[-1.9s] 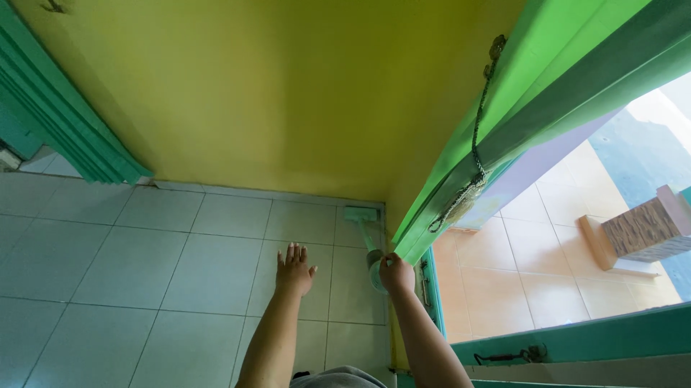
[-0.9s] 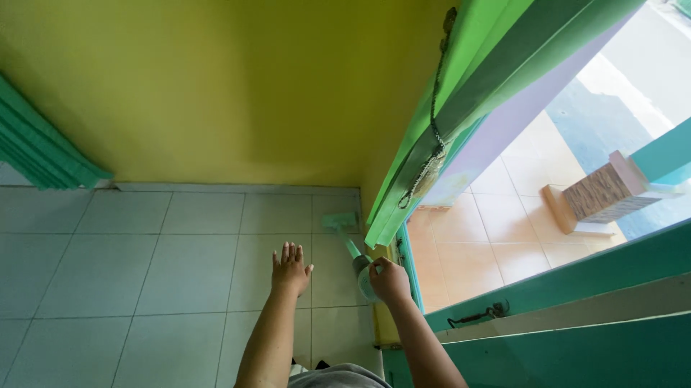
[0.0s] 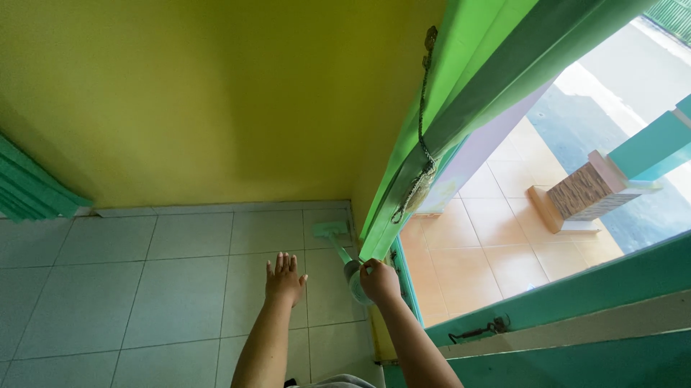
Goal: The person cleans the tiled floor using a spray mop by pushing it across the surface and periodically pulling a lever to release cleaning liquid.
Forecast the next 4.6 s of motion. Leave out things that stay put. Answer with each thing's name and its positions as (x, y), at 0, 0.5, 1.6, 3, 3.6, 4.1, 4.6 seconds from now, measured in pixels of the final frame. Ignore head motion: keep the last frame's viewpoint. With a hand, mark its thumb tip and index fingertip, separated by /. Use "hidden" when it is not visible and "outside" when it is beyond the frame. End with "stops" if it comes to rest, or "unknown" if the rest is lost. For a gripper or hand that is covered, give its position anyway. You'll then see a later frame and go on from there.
mint green spray mop: (349, 262) (341, 250) (348, 297) outside outside (354, 373) (348, 338)
right hand: (362, 267)/(365, 266) (353, 258)/(357, 260) (364, 311)/(367, 308) outside outside outside/(378, 382) (362, 356)/(365, 349)

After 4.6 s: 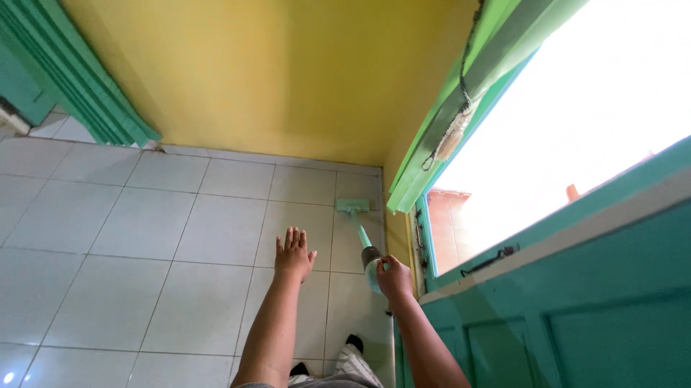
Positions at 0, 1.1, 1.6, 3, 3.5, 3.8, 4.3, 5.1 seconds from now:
mint green spray mop: (368, 247) (375, 211) (377, 229) (336, 199) (333, 192) (332, 192) (328, 202) (311, 200)
right hand: (379, 261)/(381, 259) (387, 219)/(388, 218) (396, 221)/(396, 217) (350, 200)/(353, 199) (348, 200)/(350, 200) (346, 197)/(348, 196) (342, 192)/(342, 191) (324, 191)/(327, 190)

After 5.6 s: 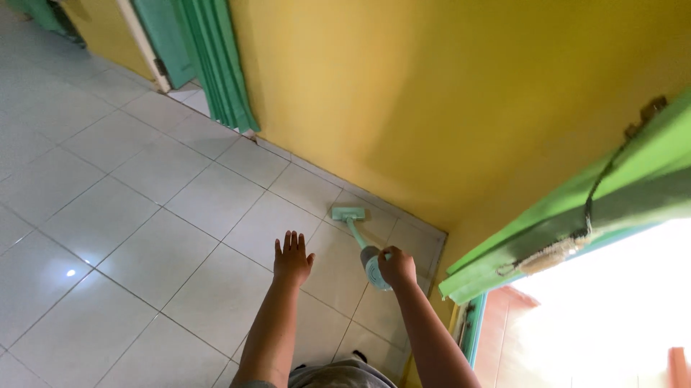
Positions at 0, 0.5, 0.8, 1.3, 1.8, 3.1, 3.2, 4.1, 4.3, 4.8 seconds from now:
mint green spray mop: (365, 247) (373, 229) (377, 225) (377, 237) (375, 237) (345, 210) (343, 208) (327, 202) (325, 198) (314, 186)
right hand: (381, 253)/(384, 251) (391, 234)/(393, 234) (392, 230)/(394, 230) (395, 231)/(395, 230) (392, 226)/(394, 225) (364, 218)/(366, 217) (361, 218)/(363, 216) (342, 198)/(344, 199) (339, 194)/(343, 194) (327, 182)/(331, 182)

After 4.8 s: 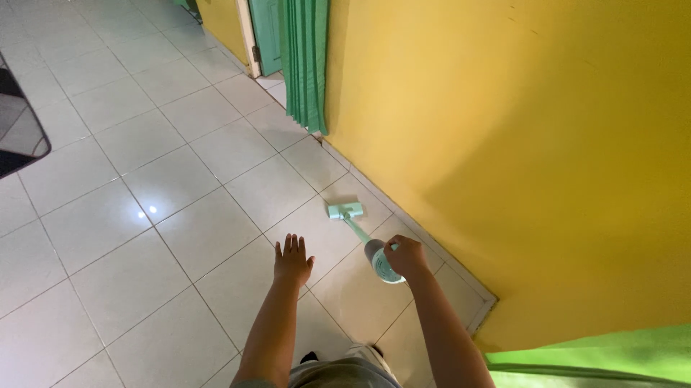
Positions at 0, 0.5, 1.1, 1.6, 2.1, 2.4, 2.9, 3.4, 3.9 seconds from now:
mint green spray mop: (369, 244) (376, 222) (383, 208) (391, 207) (384, 200) (378, 196) (366, 180) (352, 165) (340, 147)
right hand: (385, 245)/(389, 245) (393, 234)/(396, 231) (399, 224)/(401, 224) (402, 204)/(406, 206) (397, 200)/(399, 201) (394, 207)/(395, 206) (378, 191)/(381, 191) (363, 172)/(366, 171) (353, 153)/(355, 154)

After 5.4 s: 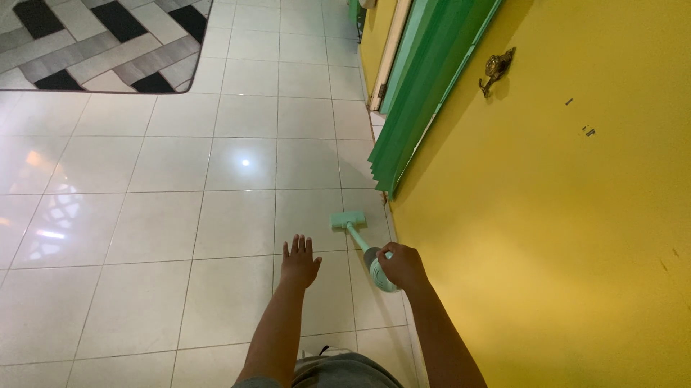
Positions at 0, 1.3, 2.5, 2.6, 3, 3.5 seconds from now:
mint green spray mop: (368, 251) (361, 210) (354, 154) (355, 152) (358, 143) (358, 138)
left hand: (319, 258)/(308, 237) (308, 222)/(297, 204) unknown
right hand: (377, 254)/(382, 255) (367, 224)/(371, 224) (358, 166)/(362, 167) (359, 163)/(363, 164) (364, 153)/(368, 154) (365, 142)/(371, 143)

